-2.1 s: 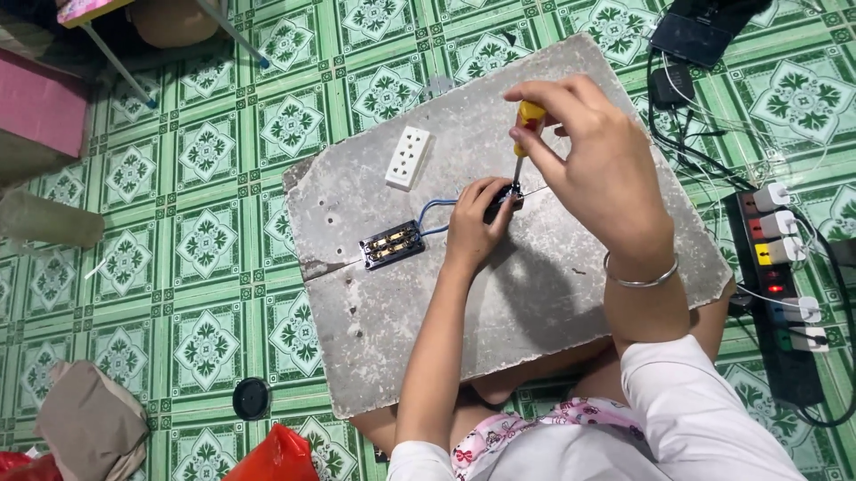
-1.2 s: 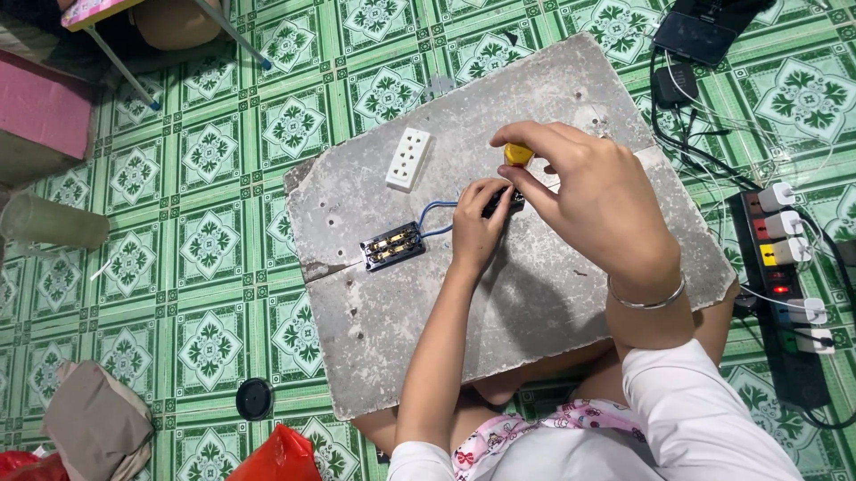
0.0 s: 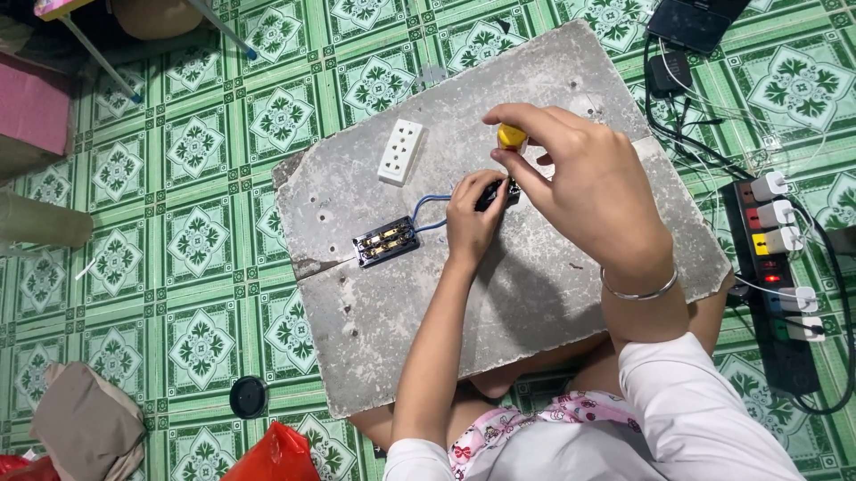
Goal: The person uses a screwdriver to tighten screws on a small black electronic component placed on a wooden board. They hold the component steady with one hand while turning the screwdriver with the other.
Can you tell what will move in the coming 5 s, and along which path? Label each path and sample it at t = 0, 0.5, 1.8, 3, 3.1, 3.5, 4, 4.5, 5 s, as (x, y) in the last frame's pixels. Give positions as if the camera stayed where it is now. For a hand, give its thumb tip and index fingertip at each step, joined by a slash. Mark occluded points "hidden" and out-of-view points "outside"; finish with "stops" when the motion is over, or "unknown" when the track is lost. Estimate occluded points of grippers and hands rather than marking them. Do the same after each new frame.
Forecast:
yellow and red screwdriver: (511, 140) (507, 142) (502, 133) (527, 121) (530, 126) (519, 124) (517, 125) (507, 106) (531, 127)
left hand: (506, 190)/(505, 179) (505, 190)/(504, 177) (505, 190)/(505, 175) (524, 211)/(497, 165) (514, 216)/(499, 168) (512, 204)/(497, 172) (519, 203)/(493, 175) (621, 255)/(630, 228) (516, 222)/(499, 180)
right hand: (500, 153)/(490, 115) (499, 154)/(485, 115) (494, 141)/(478, 101) (507, 96)/(533, 41) (520, 86)/(532, 56) (520, 98)/(518, 58) (519, 113)/(508, 60) (476, 92)/(496, 29) (537, 104)/(534, 58)

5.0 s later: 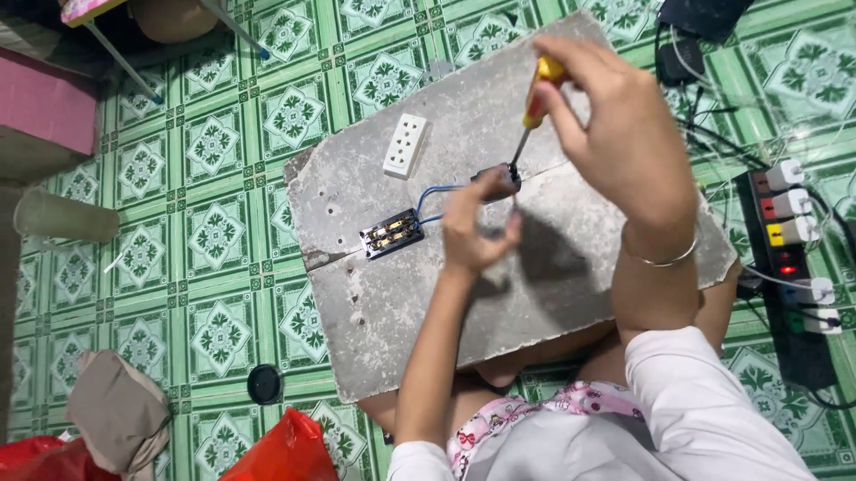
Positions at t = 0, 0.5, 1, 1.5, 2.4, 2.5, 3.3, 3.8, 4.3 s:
yellow and red screwdriver: (534, 111) (524, 109) (517, 107) (518, 101) (545, 108) (543, 115) (519, 117) (527, 123) (522, 127)
left hand: (521, 210)/(504, 167) (505, 193)/(490, 165) stops
right hand: (541, 87)/(537, 38) (524, 101)/(510, 40) (514, 91)/(500, 46) (508, 89)/(503, 32) (541, 97)/(532, 35) (538, 105)/(525, 40) (487, 125)/(509, 65) (507, 110)/(534, 77) (507, 112)/(527, 91)

